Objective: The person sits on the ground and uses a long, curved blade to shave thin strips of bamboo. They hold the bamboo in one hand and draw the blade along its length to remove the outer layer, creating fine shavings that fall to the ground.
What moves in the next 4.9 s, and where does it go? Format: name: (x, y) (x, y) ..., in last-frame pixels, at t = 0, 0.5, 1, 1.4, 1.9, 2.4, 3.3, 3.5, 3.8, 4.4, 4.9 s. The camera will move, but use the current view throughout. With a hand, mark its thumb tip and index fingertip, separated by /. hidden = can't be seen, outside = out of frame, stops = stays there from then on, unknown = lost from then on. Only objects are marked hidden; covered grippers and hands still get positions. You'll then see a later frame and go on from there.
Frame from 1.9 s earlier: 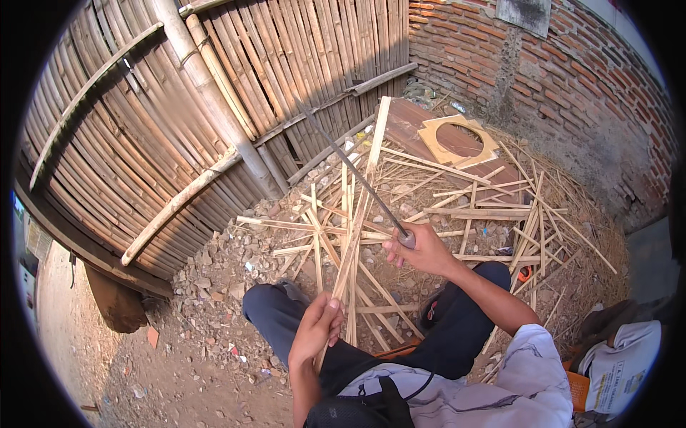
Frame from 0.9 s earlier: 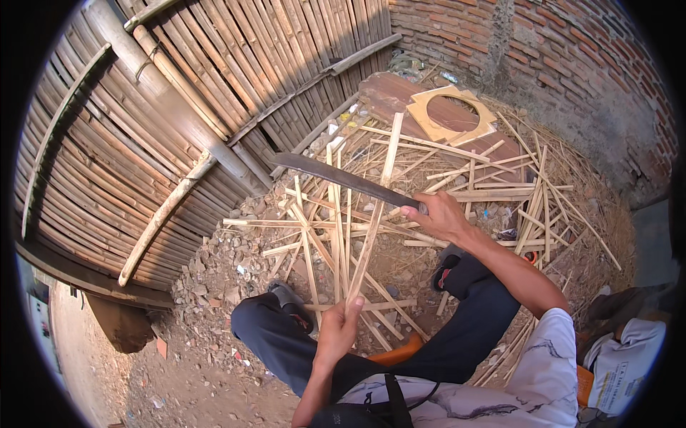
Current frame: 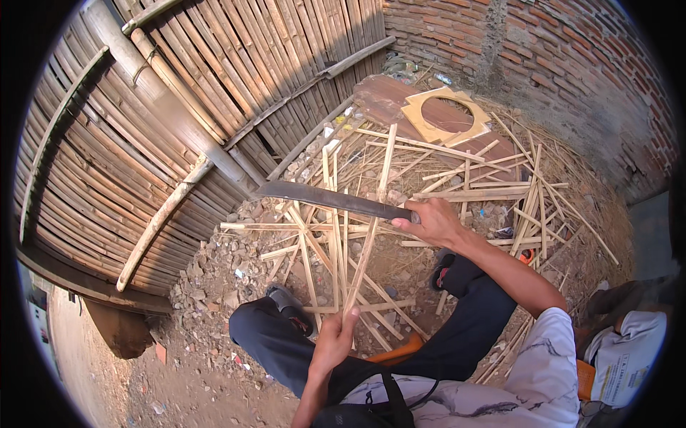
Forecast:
long machete with wooden handle: (338, 200) (328, 225) (329, 225) (358, 175) (356, 170) (338, 213) (361, 167) (330, 223) (413, 131) (338, 207) (346, 177)
long flat bamboo strip: (373, 227) (380, 225) (382, 232) (371, 240) (372, 235) (374, 237) (375, 243) (379, 236) (359, 255) (363, 242) (365, 230)
left hand: (356, 309)/(357, 324) (359, 309)/(359, 325) (359, 311)/(358, 325) (344, 329)/(341, 342) (354, 290)/(360, 291) (353, 293)/(359, 292) (350, 299)/(352, 300) (359, 288)/(360, 288) (330, 318)/(335, 322) (353, 282)/(350, 283) (356, 275)/(354, 273)
right hand: (393, 225)/(409, 216) (389, 239)/(405, 223) (391, 235)/(409, 220) (410, 200)/(428, 192) (408, 200)/(421, 201) (394, 226)/(413, 210) (407, 202)/(427, 193) (387, 235)/(407, 214) (439, 166)/(454, 171) (392, 225)/(412, 212) (394, 213)/(411, 203)

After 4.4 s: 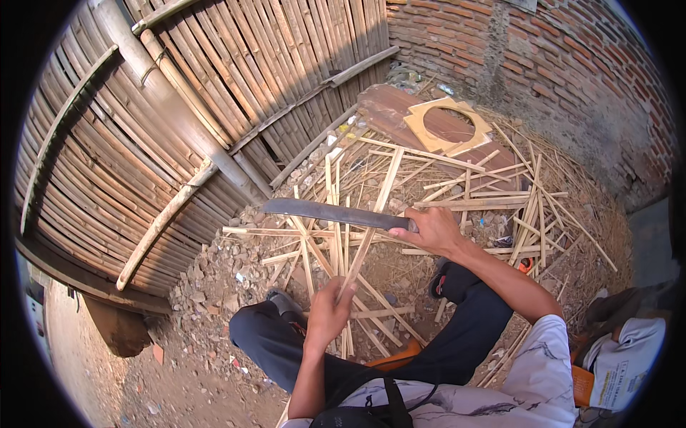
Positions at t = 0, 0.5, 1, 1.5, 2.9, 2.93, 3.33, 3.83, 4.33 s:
long machete with wooden handle: (339, 214) (347, 185) (353, 178) (323, 232) (323, 229) (324, 227) (324, 225) (321, 234) (329, 217)
long flat bamboo strip: (362, 248) (365, 236) (362, 243) (368, 248) (368, 234) (368, 234) (364, 234) (367, 238) (367, 246)
left hand: (352, 287)/(349, 289) (355, 281)/(353, 278) (353, 285)/(346, 276) (360, 279)/(363, 277) (354, 277)/(363, 290) (353, 276)/(363, 290) (352, 276)/(359, 291) (355, 281)/(359, 297) (354, 288)/(356, 303)
right hand: (392, 233)/(411, 220) (393, 221)/(410, 212) (399, 212)/(414, 208) (383, 247)/(402, 231) (386, 244)/(402, 232) (384, 246)/(401, 234) (382, 245)/(400, 234) (379, 250)/(397, 236) (386, 238)/(403, 227)

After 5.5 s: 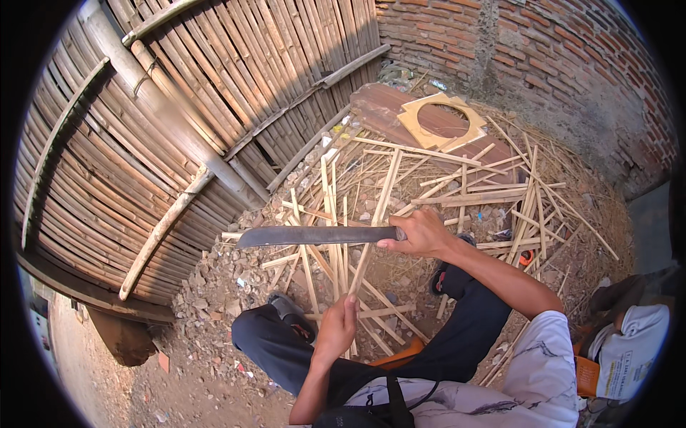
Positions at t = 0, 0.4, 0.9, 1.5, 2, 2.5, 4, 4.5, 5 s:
long machete with wooden handle: (322, 235) (435, 149) (402, 146) (428, 138) (422, 127) (311, 246) (317, 240) (338, 199) (377, 157)
long flat bamboo strip: (366, 253) (323, 272) (335, 283) (355, 279) (349, 268) (365, 232) (370, 238) (370, 238) (370, 252)
left hand: (350, 297)/(353, 311) (306, 321)/(316, 334) (334, 301)/(325, 297) (348, 313)/(333, 293) (322, 325)/(317, 334) (370, 290)/(354, 298) (365, 292)/(363, 309) (360, 295)/(359, 319) (355, 318)/(356, 337)
right hand: (381, 246)/(398, 228) (439, 170)/(454, 189) (407, 189)/(404, 190) (417, 182)/(424, 185) (440, 167)/(438, 193) (373, 262)/(390, 246) (377, 256)/(392, 246) (389, 224)/(402, 219) (413, 188)/(421, 191)

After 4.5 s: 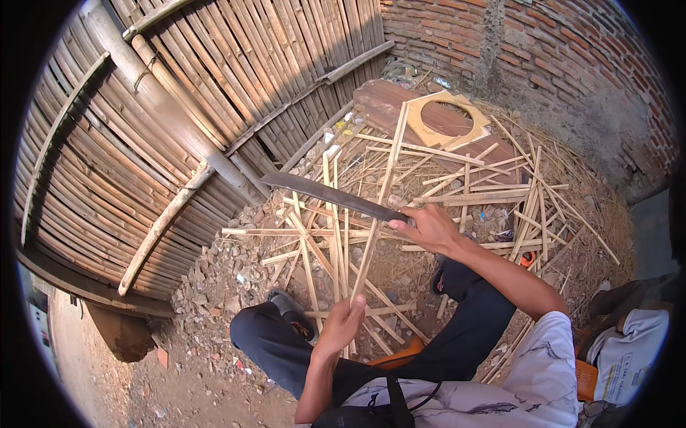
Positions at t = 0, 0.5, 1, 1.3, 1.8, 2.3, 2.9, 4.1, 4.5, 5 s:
long machete with wooden handle: (340, 197) (380, 155) (368, 165) (383, 155) (405, 188) (383, 271) (388, 267) (395, 248) (392, 268) (393, 262)
long flat bamboo strip: (372, 238) (371, 251) (359, 252) (349, 256) (284, 292) (283, 272) (287, 255) (333, 210) (339, 210) (332, 211)
left hand: (360, 295)/(359, 319) (355, 318)/(356, 337) (348, 318)/(345, 331) (329, 317)/(327, 328) (315, 279)/(300, 282) (331, 273)/(325, 270) (265, 246)/(263, 233) (286, 115)/(299, 161) (299, 110)/(304, 162) (284, 114)/(294, 162)
right hand: (391, 224)/(404, 219) (417, 187)/(424, 190) (411, 195)/(419, 200) (417, 194)/(430, 210) (402, 244)/(396, 241) (376, 300)/(378, 302) (380, 297)/(379, 297) (386, 290)/(388, 292) (384, 304)/(386, 304) (383, 302)/(389, 301)

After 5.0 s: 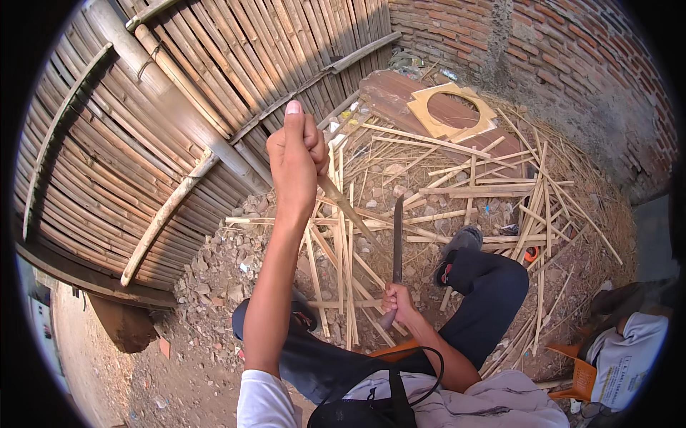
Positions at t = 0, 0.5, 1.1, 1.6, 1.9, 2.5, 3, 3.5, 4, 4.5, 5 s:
long machete with wooden handle: (398, 253) (396, 238) (418, 215) (383, 235) (390, 223) (395, 243) (403, 226) (404, 188) (329, 238) (330, 225) (331, 228)
long flat bamboo strip: (338, 199) (349, 202) (339, 203) (352, 201) (343, 206) (314, 248) (318, 319) (371, 257) (377, 220) (373, 227) (380, 233)
left hand: (290, 100)/(299, 149) (304, 102)/(320, 153) (283, 107)/(295, 154) (313, 105)/(316, 157) (295, 109)/(303, 160) (218, 198)/(242, 236) (222, 414)/(238, 401) (348, 312)/(328, 300) (348, 300)/(348, 311) (349, 304)/(347, 317) (351, 307)/(349, 318)
right hand: (387, 293)/(393, 292) (388, 286)/(393, 285) (394, 273)/(400, 275) (385, 287)/(388, 285) (384, 277)/(389, 281) (383, 268)/(379, 278) (382, 249)/(378, 256) (378, 235)/(374, 244) (389, 268)/(410, 256) (387, 252)/(407, 241) (390, 250)/(408, 238)

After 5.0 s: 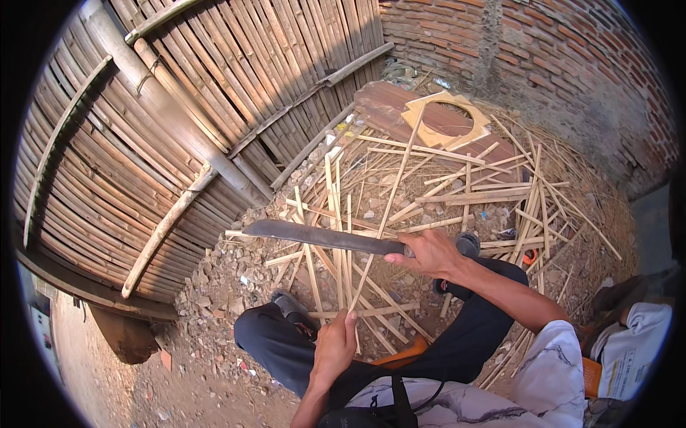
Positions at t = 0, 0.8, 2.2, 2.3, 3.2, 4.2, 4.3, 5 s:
long machete with wooden handle: (329, 238) (323, 247) (315, 249) (313, 260) (334, 223) (346, 213) (344, 221) (337, 221)
long flat bamboo strip: (377, 241) (377, 226) (382, 219) (383, 217) (385, 233) (377, 227) (380, 223) (384, 224)
left hand: (351, 314)/(350, 325) (357, 295)/(361, 317) (356, 301)/(358, 313) (359, 299)/(360, 312) (357, 311)/(355, 321) (346, 297)/(359, 316) (348, 300)/(362, 315) (370, 301)/(362, 309)
right hand: (387, 257)/(405, 245) (379, 272)/(399, 261) (378, 275)/(398, 260) (377, 282)/(398, 263) (394, 249)/(409, 240) (392, 265)/(402, 258) (392, 268)/(404, 261) (391, 256)/(405, 245)

